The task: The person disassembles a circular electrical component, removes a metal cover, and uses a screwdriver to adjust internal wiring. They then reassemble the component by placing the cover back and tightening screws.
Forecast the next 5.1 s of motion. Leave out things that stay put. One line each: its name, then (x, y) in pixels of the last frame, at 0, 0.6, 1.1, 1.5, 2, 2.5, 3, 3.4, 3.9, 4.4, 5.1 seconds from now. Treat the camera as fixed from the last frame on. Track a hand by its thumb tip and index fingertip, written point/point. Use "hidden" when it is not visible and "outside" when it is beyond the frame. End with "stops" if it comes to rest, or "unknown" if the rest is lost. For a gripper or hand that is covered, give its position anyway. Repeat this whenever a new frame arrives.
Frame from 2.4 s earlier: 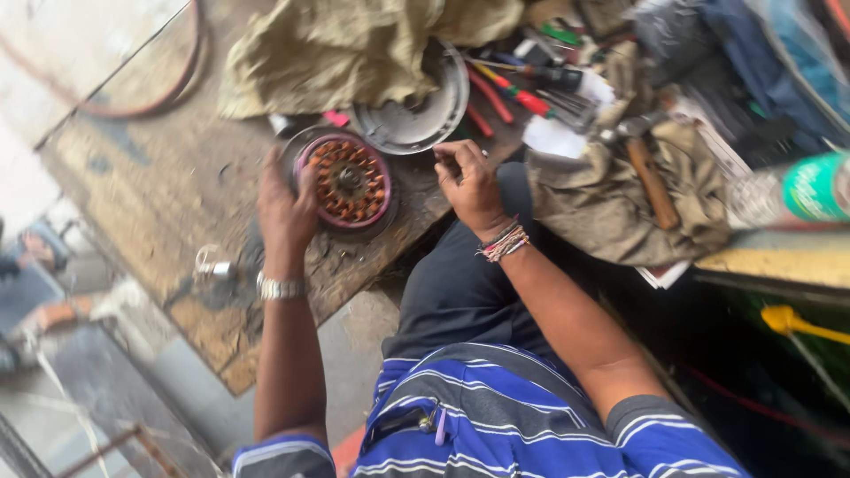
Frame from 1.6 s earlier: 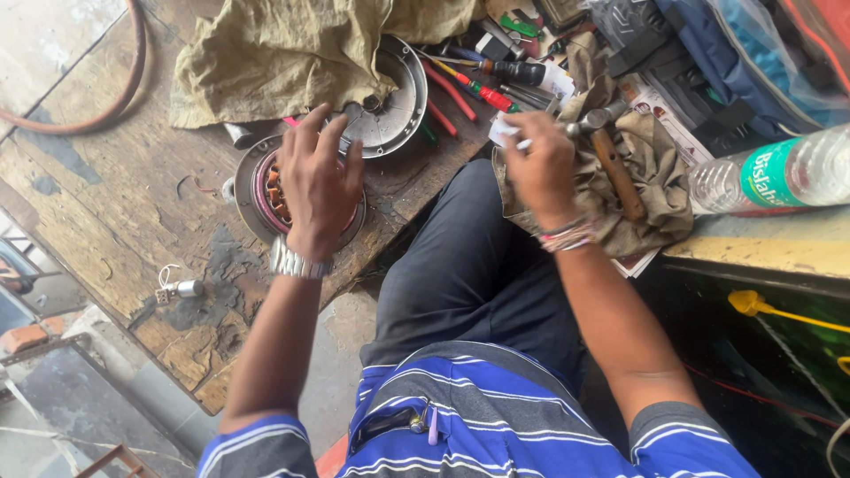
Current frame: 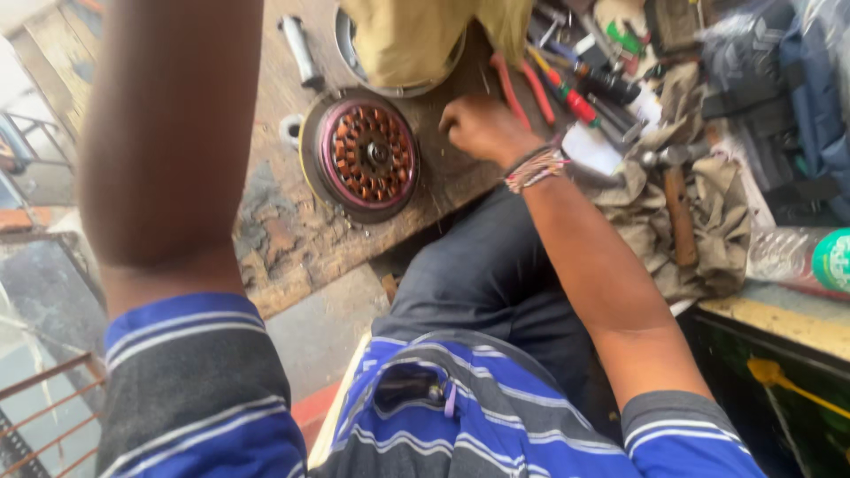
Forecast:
olive-khaki cloth: hidden hidden hidden (402, 57) (383, 54) (369, 50) (356, 53) (355, 45) (349, 53) stops
small red blade cutter: hidden hidden hidden hidden (513, 126) (473, 121) (456, 112) (458, 114) (462, 116) (465, 119) (476, 109)
right hand: (450, 125)/(439, 120) (383, 70)/(361, 72) (471, 119)/(472, 109) (524, 126)/(523, 103) (512, 132)/(512, 112) (482, 128)/(480, 113) (468, 121)/(460, 108) (484, 141)/(475, 132) (475, 109)/(458, 104) (455, 111)/(462, 96) (465, 112)/(460, 104)

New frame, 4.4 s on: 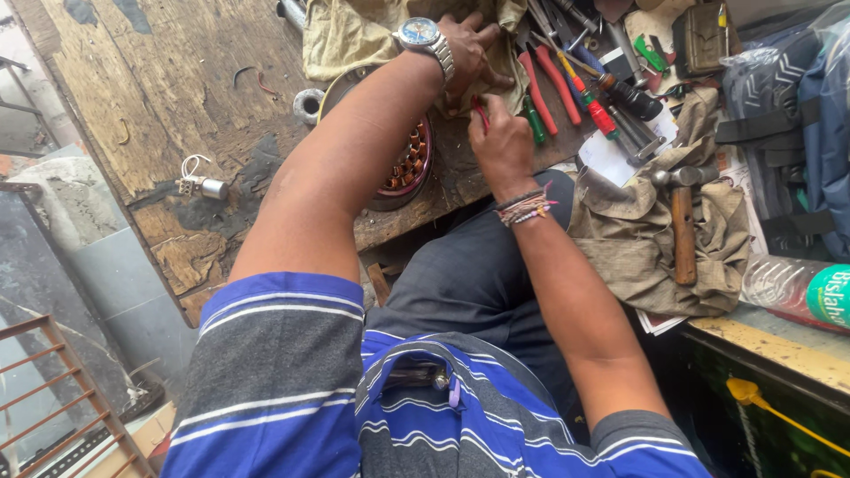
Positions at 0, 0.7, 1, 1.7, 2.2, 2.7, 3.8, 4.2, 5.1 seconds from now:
olive-khaki cloth: (372, 27) (367, 30) (369, 35) (383, 27) (382, 25) (398, 17) (408, 30) outside (255, 50)
gold fan motor body with copper windings: (405, 162) (405, 162) (405, 162) (405, 162) (405, 162) (405, 162) (405, 162) (405, 162) (387, 144)
small red blade cutter: (481, 117) (493, 109) (499, 106) (500, 113) (486, 105) (471, 167) stops
small strip of khaki cloth: hidden hidden hidden hidden hidden hidden (512, 150) (506, 141) (402, 135)
left hand: (446, 121)/(516, 90) (446, 125)/(517, 87) (448, 126)/(519, 89) (495, 92)/(521, 52) (493, 101)/(510, 58) (501, 98)/(513, 57) (501, 60)/(517, 31) (143, 6)/outside (382, 138)/(405, 119)
right hand: (472, 108)/(481, 93) (481, 110)/(477, 101) (500, 108)/(501, 100) (492, 116)/(506, 102) (473, 105)/(493, 84) (479, 130)/(498, 119) (513, 163)/(519, 163) (516, 154)/(515, 144) (414, 147)/(411, 126)

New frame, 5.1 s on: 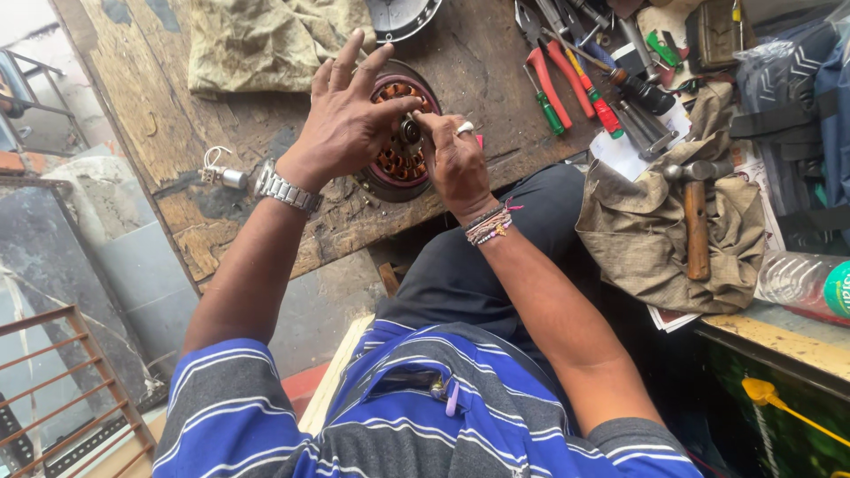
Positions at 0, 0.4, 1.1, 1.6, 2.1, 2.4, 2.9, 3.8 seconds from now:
round metal motor cover with maroon rim: (398, 13) (398, 13) (398, 13) (398, 13) (398, 13) (398, 13) (398, 13) (541, 56)
left hand: (394, 125)/(417, 107) (405, 136)/(410, 119) (407, 134)/(413, 118) (405, 123)/(411, 105) (405, 131)/(416, 116) (409, 128)/(418, 109) (318, 120)/(330, 127) (366, 103)/(395, 96)
right hand: (424, 134)/(422, 112) (435, 154)/(429, 133) (424, 139)/(435, 121) (414, 151)/(428, 129) (418, 150)/(426, 135) (424, 151)/(432, 139) (463, 85)/(469, 73) (568, 105)/(568, 71)

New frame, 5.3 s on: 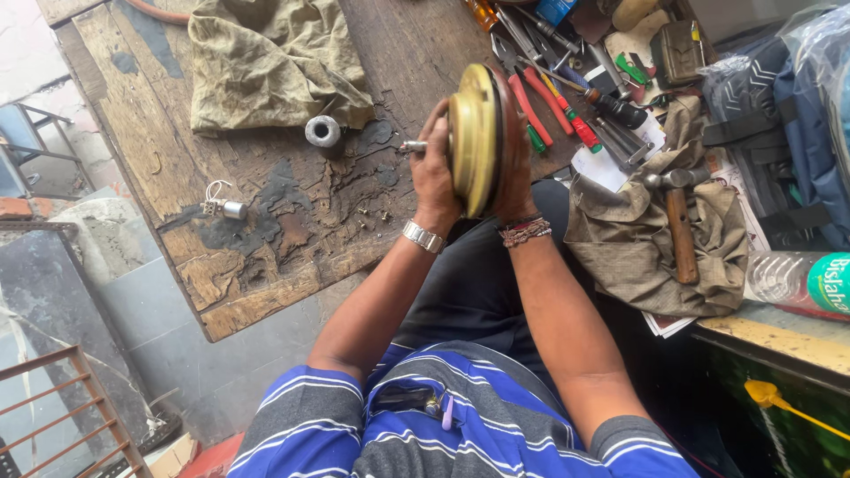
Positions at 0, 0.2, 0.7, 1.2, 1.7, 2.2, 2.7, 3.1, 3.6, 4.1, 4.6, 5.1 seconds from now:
gold fan motor body with copper windings: (467, 141) (485, 142) (491, 142) (497, 148) (488, 149) (403, 144) hidden hidden hidden hidden hidden hidden
round metal motor cover with maroon rim: (505, 139) (527, 140) (540, 135) (551, 139) (535, 142) (447, 146) (396, 157) (419, 161) (445, 158) (447, 159) (447, 155) (441, 154)
wooden-handled hammer: (679, 227) (679, 227) (679, 227) (679, 227) (679, 227) (679, 227) (668, 213) (688, 215) (697, 161) (515, 214) (510, 216) (502, 214)
left hand: (439, 124)/(445, 102) (456, 124)/(453, 99) (466, 118)/(469, 93) (469, 121)/(478, 102) (461, 124)/(469, 104) (433, 133)/(459, 106) (401, 146)/(450, 130) (431, 146)/(478, 131) (478, 173)/(508, 139) (483, 172)/(505, 145) (465, 154)/(504, 137) (448, 133)/(498, 118)
right hand: (487, 136)/(495, 90) (471, 138)/(515, 91) (483, 136)/(511, 97) (562, 144)/(523, 95) (552, 133)/(507, 93) (460, 140)/(489, 70) (650, 226)/(676, 209) (666, 220)/(716, 197) (668, 211)/(689, 179) (509, 236)/(522, 191) (515, 238)/(531, 190) (511, 239)/(523, 199)

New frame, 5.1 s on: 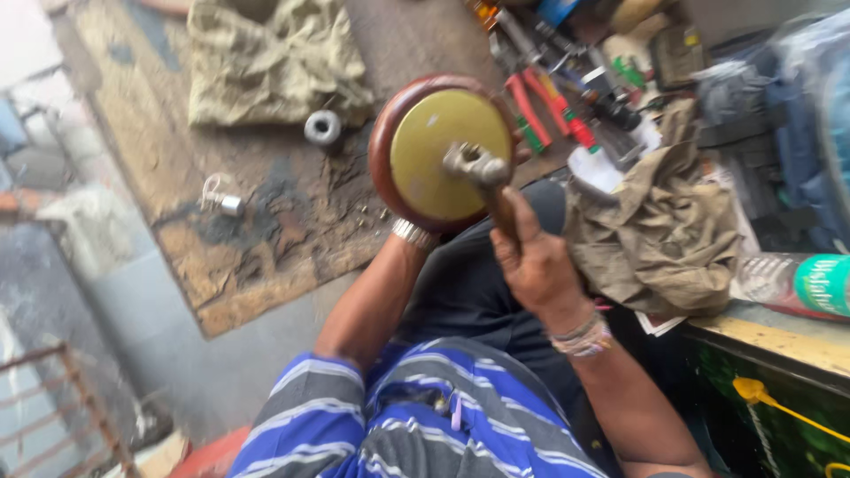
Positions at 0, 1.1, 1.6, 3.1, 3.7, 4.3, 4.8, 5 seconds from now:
wooden-handled hammer: (502, 212) (681, 237) stops
left hand: (448, 132)/(498, 119) (449, 83)/(436, 49) (465, 124)/(424, 50) (445, 149)/(411, 79) (446, 153)/(411, 72) (448, 156)/(415, 75) (452, 157)/(420, 75) (456, 157)/(417, 79)
right hand: (510, 237)/(521, 198) (664, 252)/(688, 229) (565, 186)/(571, 167) (427, 95)/(437, 72) (407, 74)/(408, 79) (422, 58)/(411, 85) (439, 54)/(409, 81) (516, 85)/(496, 71)

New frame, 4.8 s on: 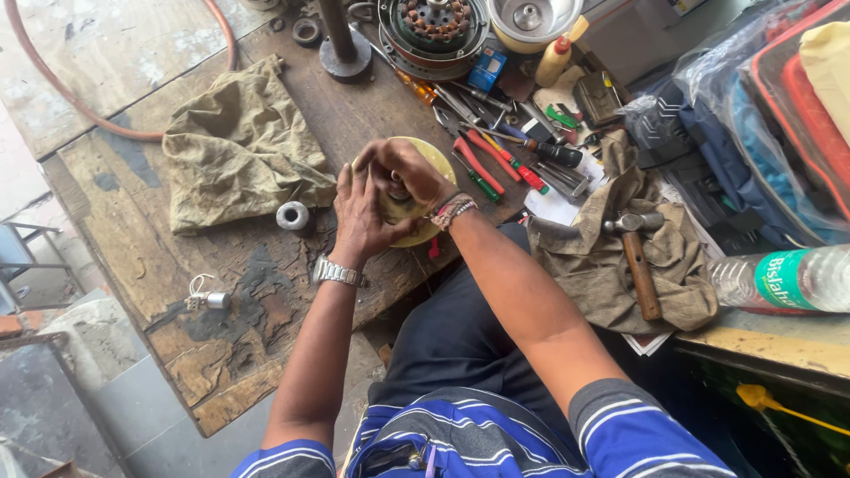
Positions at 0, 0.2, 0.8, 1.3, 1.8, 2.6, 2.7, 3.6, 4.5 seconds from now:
small metal screw: hidden hidden (346, 285) (346, 265) (346, 245) (368, 232) stops
small metal screw: (366, 286) (366, 286) (366, 286) (366, 286) (395, 264) (442, 228) (469, 207) (464, 202) (462, 195)
left hand: (418, 223)/(376, 157) (421, 222)/(374, 161) (339, 296)/(333, 286) (350, 286)/(344, 284) (343, 246)/(340, 241) (370, 231)/(368, 233) (368, 229)/(363, 231) (372, 229)/(366, 220) (372, 231)/(367, 221)
right hand: (384, 142)/(364, 166) (457, 157)/(439, 145) (478, 177)/(485, 164) (469, 185)/(471, 179) (375, 290)/(372, 283) (444, 234)/(442, 228) (471, 209)/(468, 204) (470, 201)/(470, 197) (460, 196)/(468, 197)

